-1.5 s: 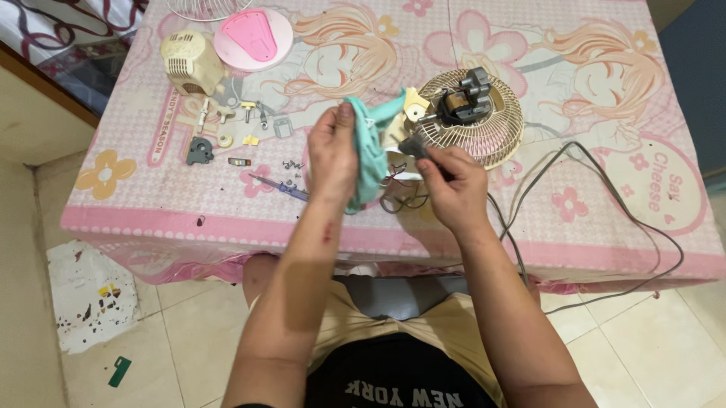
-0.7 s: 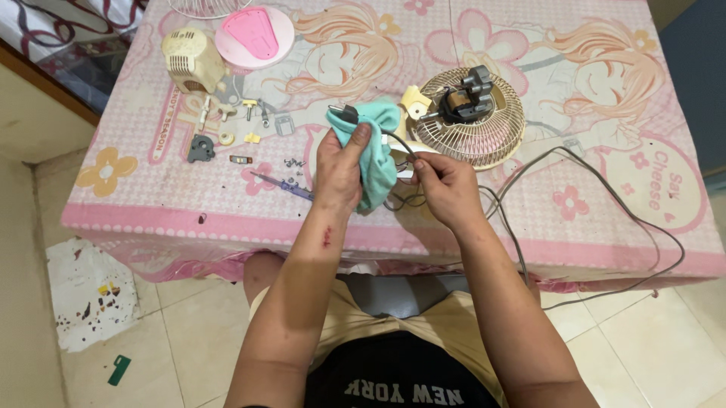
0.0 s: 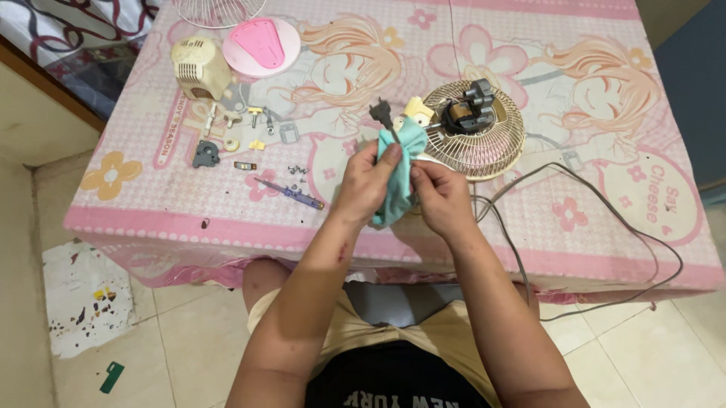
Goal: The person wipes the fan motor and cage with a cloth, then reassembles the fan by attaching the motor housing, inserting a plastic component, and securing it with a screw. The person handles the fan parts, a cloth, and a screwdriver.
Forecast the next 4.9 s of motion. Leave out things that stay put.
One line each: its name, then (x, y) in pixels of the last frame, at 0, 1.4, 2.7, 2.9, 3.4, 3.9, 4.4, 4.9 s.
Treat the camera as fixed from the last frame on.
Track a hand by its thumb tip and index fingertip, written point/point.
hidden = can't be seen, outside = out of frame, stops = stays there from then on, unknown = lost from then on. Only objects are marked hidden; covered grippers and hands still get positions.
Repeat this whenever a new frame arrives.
turquoise cloth: (399, 172) (344, 172) (359, 167) (352, 143) stops
black plug with power cord: (381, 111) (290, 106) (310, 111) stops
cream fan stand: (413, 127) (413, 127) (413, 127) (416, 139) (410, 145) (396, 146) (424, 169) (424, 169)
cream fan cage with motor and pink blades: (473, 126) (473, 126) (473, 126) (473, 126) (473, 126) (463, 121) (478, 127) (486, 116)
left hand: (395, 142)/(406, 147) (341, 111)/(331, 127) (356, 151)/(338, 125) (389, 155)/(382, 130) (393, 160)/(385, 154) (378, 154)/(369, 143) (474, 124)/(460, 84) (470, 114)/(458, 86)
right hand: (414, 171)/(405, 168) (425, 166)/(427, 160) (430, 200)/(446, 162) (442, 179)/(455, 163) (438, 177)/(440, 177) (480, 156)/(475, 161) (479, 160)/(537, 161) (476, 152)/(533, 138)

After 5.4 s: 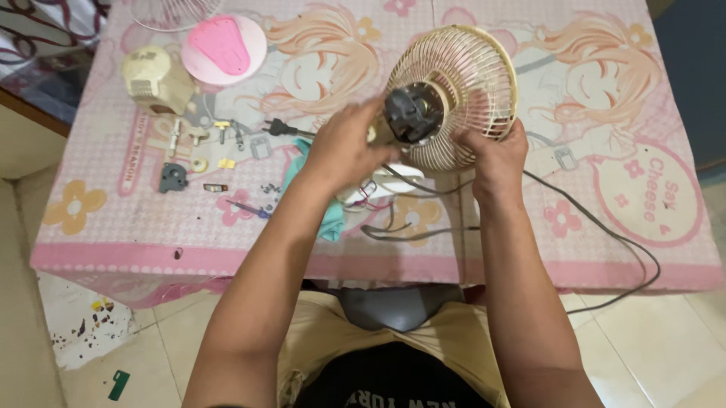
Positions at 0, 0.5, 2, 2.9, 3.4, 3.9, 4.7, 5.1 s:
turquoise cloth: (318, 206) (318, 206) (367, 86) (349, 38) (350, 64) (347, 18) (323, 17) (328, 66)
cream fan stand: (383, 179) (382, 174) (399, 16) (342, 126) stops
cream fan cage with motor and pink blades: (449, 100) (457, 85) (547, 16) (468, 100) (451, 103) (440, 111) (443, 130) (432, 128)
left hand: (393, 157)/(383, 95) (374, 182)/(376, 146) (386, 33)/(387, 18) (360, 82)/(359, 80) (334, 67)/(334, 52) outside outside unknown
right hand: (460, 132)/(481, 109) (461, 118)/(485, 96) (533, 37)/outside (487, 156)/(516, 125) (475, 153)/(503, 120) (461, 146)/(481, 129) (476, 125)/(492, 126) (463, 123)/(477, 120)

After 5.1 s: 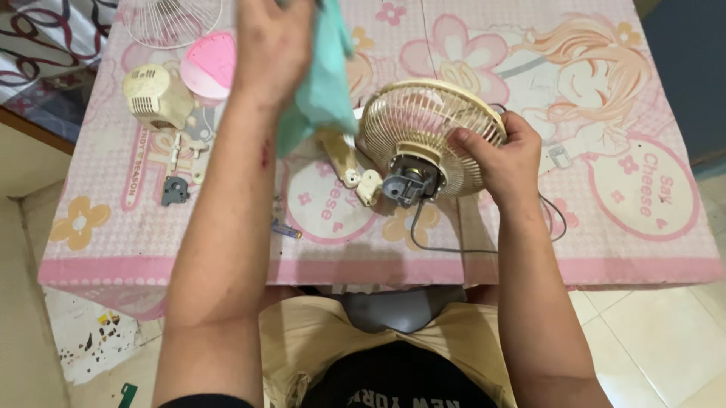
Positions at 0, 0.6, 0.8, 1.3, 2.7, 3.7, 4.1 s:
turquoise cloth: (327, 95) (340, 191) (330, 195) (330, 196) (331, 195) (336, 203) (338, 208)
cream fan cage with motor and pink blades: (430, 139) (432, 132) (430, 134) (428, 127) (437, 122) (441, 120) (444, 123)
right hand: (461, 132)/(474, 128) (462, 120)/(472, 116) (458, 121)/(470, 116) (456, 113)/(467, 114) (464, 104)/(478, 109) (473, 105)/(485, 113) (477, 102)/(487, 111)

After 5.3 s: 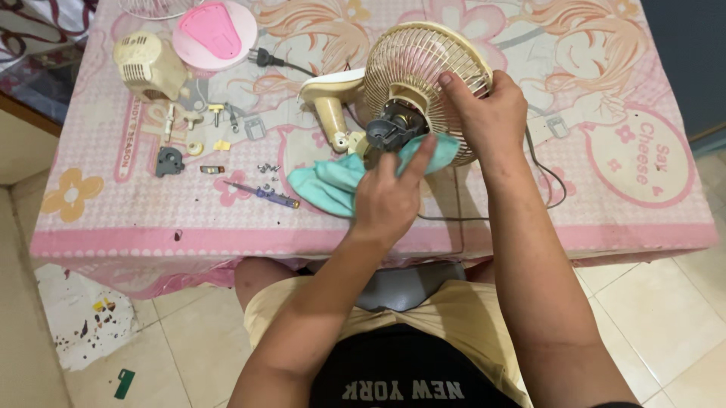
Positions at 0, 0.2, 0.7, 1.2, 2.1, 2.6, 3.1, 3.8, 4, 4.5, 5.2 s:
turquoise cloth: (344, 181) (342, 184) (349, 180) (341, 187) (359, 148) (372, 165) (349, 209) (347, 206) (347, 206) (347, 206) (355, 185)
cream fan stand: (331, 105) (331, 105) (331, 105) (331, 105) (331, 105) (331, 105) (331, 105) (335, 94) (335, 95) (342, 114) (321, 140)
cream fan cage with motor and pink blades: (427, 93) (427, 93) (429, 93) (431, 92) (435, 93) (425, 98) (455, 95) (451, 97) (450, 96) (470, 99) (508, 79)
left hand: (409, 176)/(428, 142) (407, 180)/(426, 147) (412, 166)/(420, 141) (401, 191)/(401, 169) (368, 148)/(360, 127) (360, 127)/(361, 127) (355, 175)/(340, 155) (358, 152)/(363, 126) (355, 147)/(362, 127) (344, 122)/(350, 109) (361, 176)/(345, 128)
right hand: (446, 78)/(469, 86) (450, 75)/(472, 82) (449, 78)/(470, 84) (455, 73)/(472, 80) (463, 74)/(483, 90) (452, 87)/(470, 90) (496, 76)/(503, 96) (487, 86)/(497, 99) (481, 87)/(496, 99) (504, 94)/(512, 104) (542, 79)/(548, 91)

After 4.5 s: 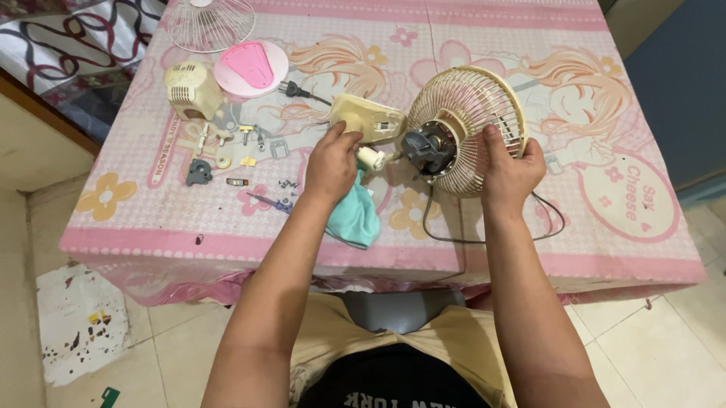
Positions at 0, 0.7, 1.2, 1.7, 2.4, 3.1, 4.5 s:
turquoise cloth: (354, 215) (361, 199) (374, 213) (376, 212) (365, 221) (371, 183) (358, 155)
cream fan cage with motor and pink blades: (465, 130) (495, 113) (467, 125) (451, 135) (431, 176) (446, 180) (416, 193)
left hand: (354, 144)/(360, 133) (367, 192)/(354, 149) (363, 214)/(384, 205) (369, 210)/(381, 189) (354, 221)/(358, 201) (352, 188)/(360, 167) (324, 94)/(322, 83)
right hand: (494, 127)/(501, 136) (526, 115)/(531, 126) (494, 129)/(504, 136) (467, 158)/(520, 148) (445, 224)/(483, 208) (468, 215)/(507, 203) (404, 117)/(411, 94)

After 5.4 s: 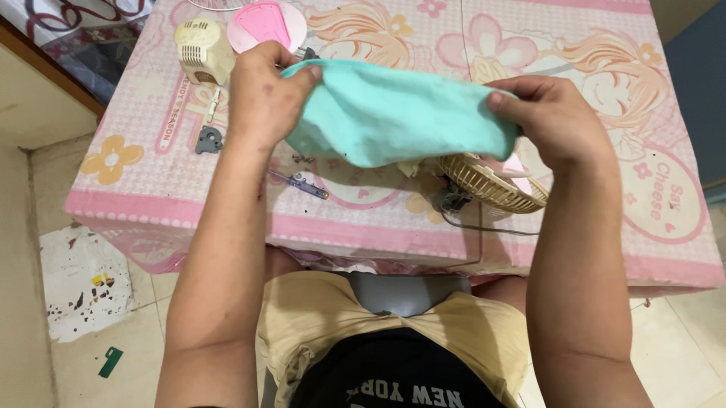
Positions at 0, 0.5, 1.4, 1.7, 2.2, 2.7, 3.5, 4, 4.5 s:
turquoise cloth: (397, 113) (412, 95) (404, 123) (412, 172) (407, 137) (398, 174) (474, 157) (481, 155) (427, 127)
left hand: (318, 73)/(299, 71) (431, 120)/(428, 71) (349, 11)/(361, 44) (390, 110)/(376, 106) (379, 121)/(392, 112) (394, 110)/(389, 93) (400, 173)/(417, 159) (403, 169)/(427, 170) (343, 106)/(339, 101)
right hand: (493, 97)/(487, 89) (452, 111)/(433, 83) (475, 136)/(483, 116) (456, 149)/(482, 115) (434, 157)/(456, 91) (407, 119)/(412, 96) (559, 77)/(506, 89) (593, 68)/(530, 97) (505, 92)/(505, 93)

